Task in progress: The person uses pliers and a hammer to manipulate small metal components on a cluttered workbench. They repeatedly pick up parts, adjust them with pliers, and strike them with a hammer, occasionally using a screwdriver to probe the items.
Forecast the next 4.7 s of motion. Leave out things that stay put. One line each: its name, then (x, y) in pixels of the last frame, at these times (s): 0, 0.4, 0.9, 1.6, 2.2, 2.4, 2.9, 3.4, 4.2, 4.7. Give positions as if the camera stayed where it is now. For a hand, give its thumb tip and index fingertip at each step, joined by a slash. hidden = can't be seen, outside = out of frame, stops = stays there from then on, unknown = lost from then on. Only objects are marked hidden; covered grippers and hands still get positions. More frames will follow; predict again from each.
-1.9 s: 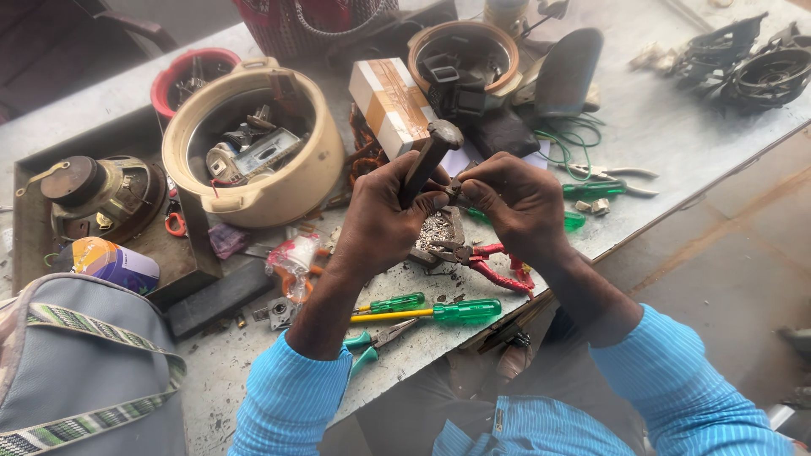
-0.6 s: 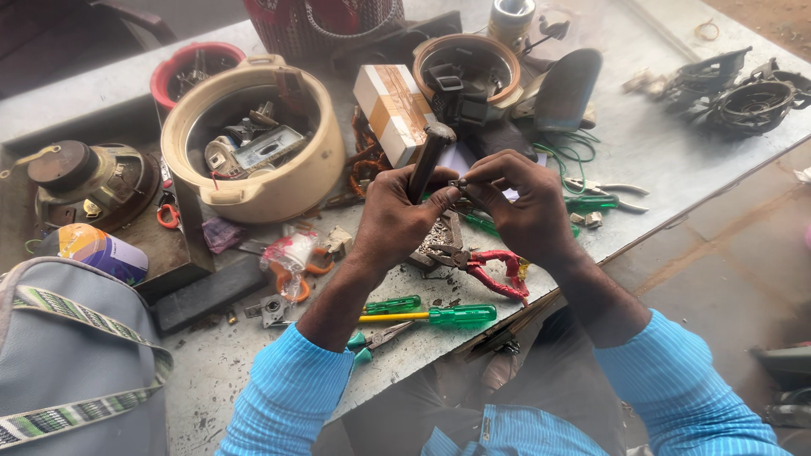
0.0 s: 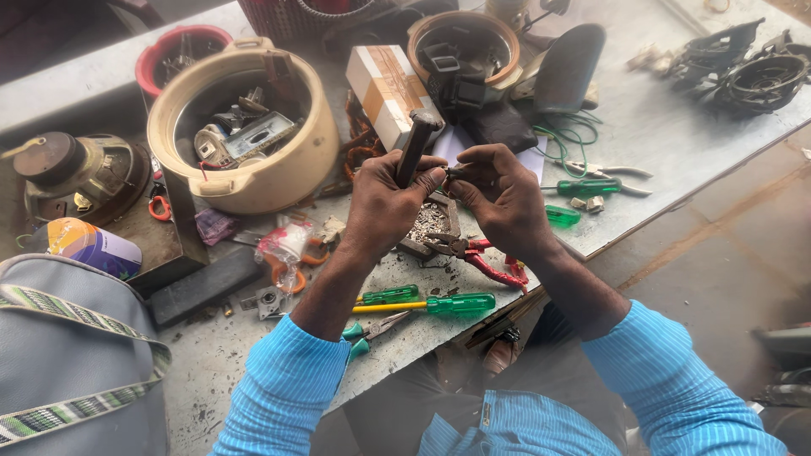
long steel chisel: (407, 165) (405, 166) (373, 165) (358, 179) (369, 182) (375, 183) (375, 181) (379, 178) (405, 173) (414, 172)
small dark metal component: (449, 172) (445, 185) (432, 223) (422, 226) (423, 225) (421, 225) (423, 223) (425, 221) hidden hidden
left hand: (442, 173)/(445, 166) (434, 177)/(432, 177) (409, 140)/(417, 147) (384, 159)/(400, 172) (403, 166)/(406, 183) (406, 165)/(410, 188) (406, 164)/(409, 185) (410, 163)/(412, 180) (439, 153)/(440, 150) (448, 157)/(433, 187)
right hand: (454, 187)/(462, 161) (453, 199)/(448, 183) (433, 223)/(426, 216) (435, 232)/(422, 221) (431, 234)/(427, 220) (430, 234)/(427, 223) (436, 226)/(429, 220) (439, 225)/(432, 219) (499, 247)/(492, 224) (520, 232)/(526, 206)

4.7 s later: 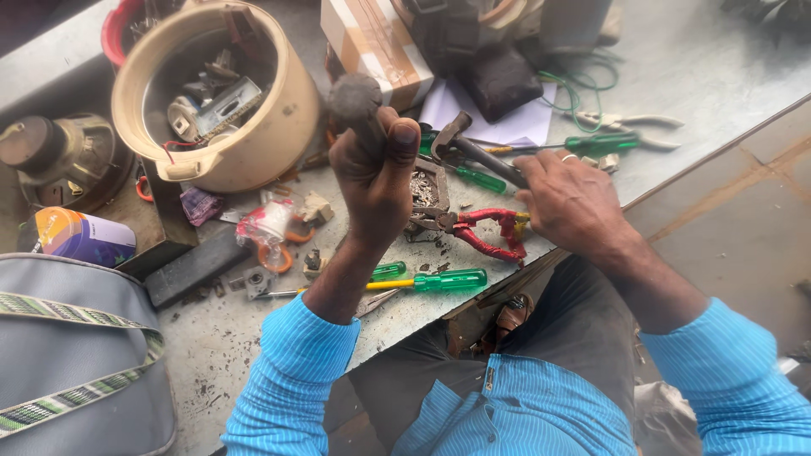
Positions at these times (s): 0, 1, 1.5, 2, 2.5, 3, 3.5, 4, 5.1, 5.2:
long steel chisel: (375, 144) (397, 113) (394, 102) (400, 106) (398, 105) (399, 108) (383, 117) (516, 228) (526, 206) (519, 198)
claw hammer: (513, 175) outside hidden hidden hidden hidden outside (583, 184) (578, 158) (589, 162)
left hand: (411, 126)/(401, 159) (440, 95)/(405, 137) (431, 94)/(411, 129) (434, 96)/(408, 129) (433, 94)/(408, 129) (435, 98)/(408, 131) (426, 101)/(394, 135) (552, 252)/(529, 241) (573, 243)/(554, 198) (566, 237)/(548, 201)
right hand: (518, 196)/(526, 166) outside (664, 20)/outside (665, 40)/(663, 27) (654, 7)/(661, 3) (667, 61)/(679, 63) (724, 92)/(728, 106) (589, 198)/(603, 182) (600, 145)/(601, 125) (623, 106)/(624, 93)

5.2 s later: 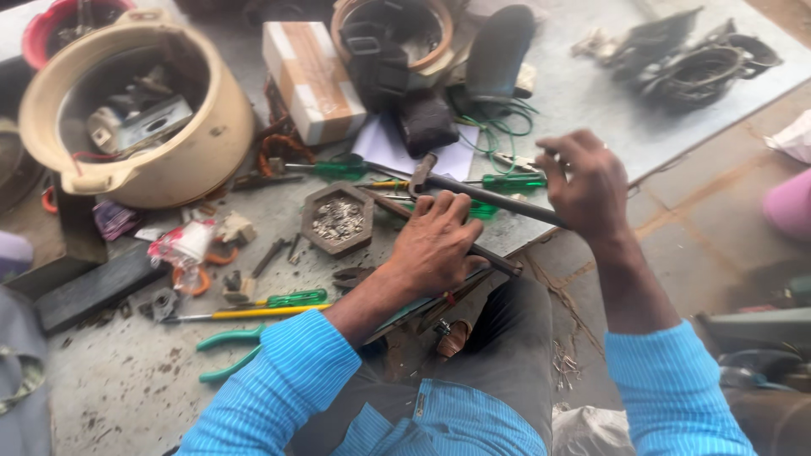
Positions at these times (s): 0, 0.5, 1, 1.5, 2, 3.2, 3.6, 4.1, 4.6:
claw hammer: (504, 203) (496, 200) (496, 200) (496, 200) (496, 200) (491, 202) (456, 170) (344, 203) (334, 217)
small dark metal component: hidden hidden (332, 211) (322, 206) (313, 209) (310, 215) (306, 209) (309, 214) (309, 216)
left hand: (484, 270)/(469, 236) (314, 206)/(313, 180) (327, 215)/(324, 204) (316, 213)/(321, 201) (316, 214)/(303, 196) (312, 219)/(312, 208) (313, 220)/(300, 193) (308, 221)/(296, 191) (299, 219)/(298, 195)
right hand: (532, 156)/(532, 145) (509, 104)/(506, 109) (494, 132)/(498, 126) (356, 212)/(345, 202) (322, 220)/(309, 203) (459, 189)/(463, 174) (441, 174)/(439, 150) (349, 210)/(325, 182) (348, 212)/(315, 194)

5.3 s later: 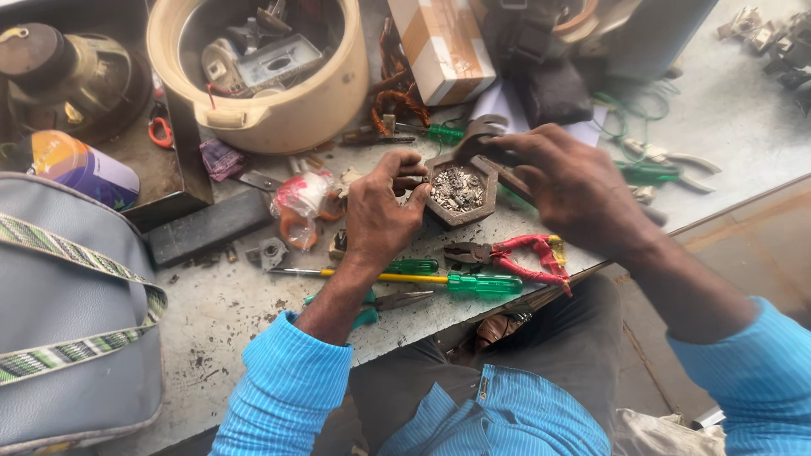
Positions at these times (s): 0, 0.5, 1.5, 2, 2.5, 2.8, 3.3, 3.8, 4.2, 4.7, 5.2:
claw hammer: (558, 171) (651, 164) (654, 173) (620, 168) (609, 164) stops
small dark metal component: (424, 179) (406, 159) (384, 189) (290, 238) (216, 251) hidden hidden hidden hidden hidden hidden
small metal ring: hidden hidden hidden hidden hidden hidden hidden hidden (479, 197) (495, 233) (511, 229)
left hand: (426, 184)/(418, 160) (412, 162)/(410, 142) (372, 188)/(376, 172) (272, 239)/(272, 227) (201, 263)/(208, 248) (145, 257)/(140, 238) (348, 180)/(346, 169) (357, 210)/(354, 205) (369, 218)/(364, 214) stops
right hand: (514, 179)/(498, 148) (581, 161)/(571, 134) (575, 175)/(568, 154) (572, 163)/(571, 153) (586, 227)/(593, 210) (591, 259)/(603, 238) (524, 242)/(515, 216) (492, 188)/(479, 180) (478, 201)/(473, 189) (502, 239)/(499, 223) (523, 230)/(513, 221)

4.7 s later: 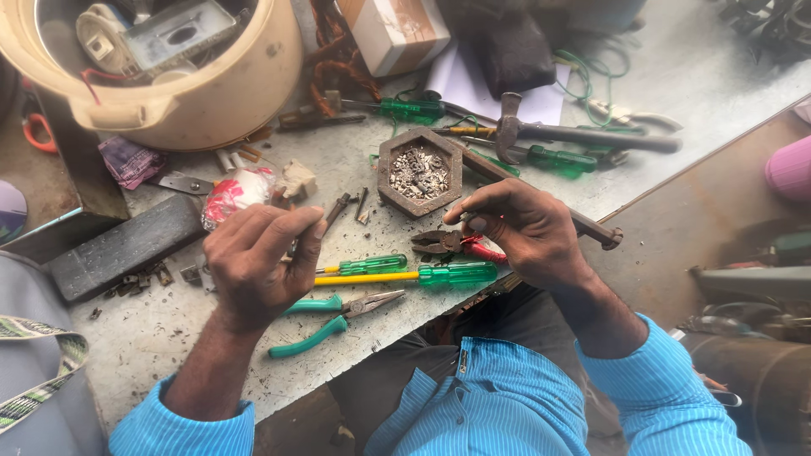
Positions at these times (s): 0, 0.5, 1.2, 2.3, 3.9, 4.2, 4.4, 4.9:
small metal ring: (464, 218) (481, 212) (475, 217) (546, 308) hidden hidden hidden hidden
left hand: (319, 216)/(316, 214) (321, 214)/(316, 213) (322, 215)/(316, 214) (277, 248)/(272, 235) unknown
right hand: (472, 223)/(467, 207) (493, 212)/(482, 203) (483, 226)/(483, 214) (546, 311)/(553, 300) outside outside (671, 269)/(684, 255) (431, 192)/(435, 181)

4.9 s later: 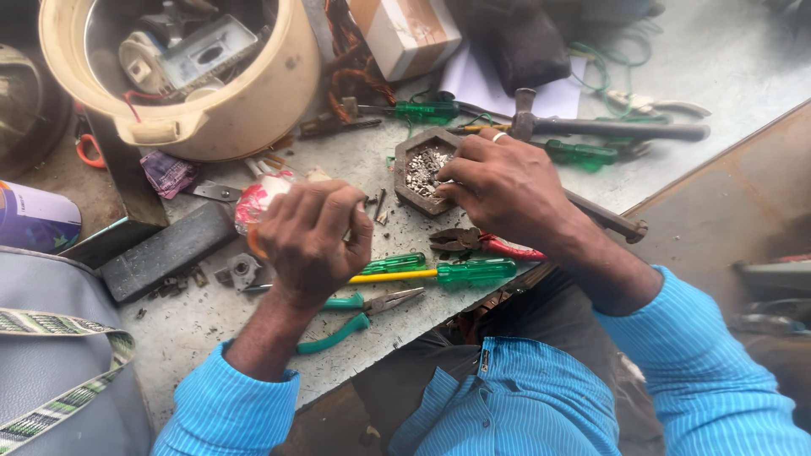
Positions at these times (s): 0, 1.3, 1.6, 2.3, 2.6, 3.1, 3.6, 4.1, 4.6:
short dark metal shaft: (352, 215) (352, 215) (352, 215) (352, 215) (342, 200) (276, 156) (294, 162) hidden hidden
thin metal pin: (379, 204) (379, 204) (379, 204) (379, 204) (377, 210) (367, 207) (501, 257) (648, 312) (752, 411)
right hand: (445, 189)/(448, 178) outside outside (427, 207)/(403, 193) (396, 197)/(370, 190) (379, 189)/(374, 187) (365, 194)/(362, 196) (658, 325)/(648, 315) (742, 424)/(712, 396)

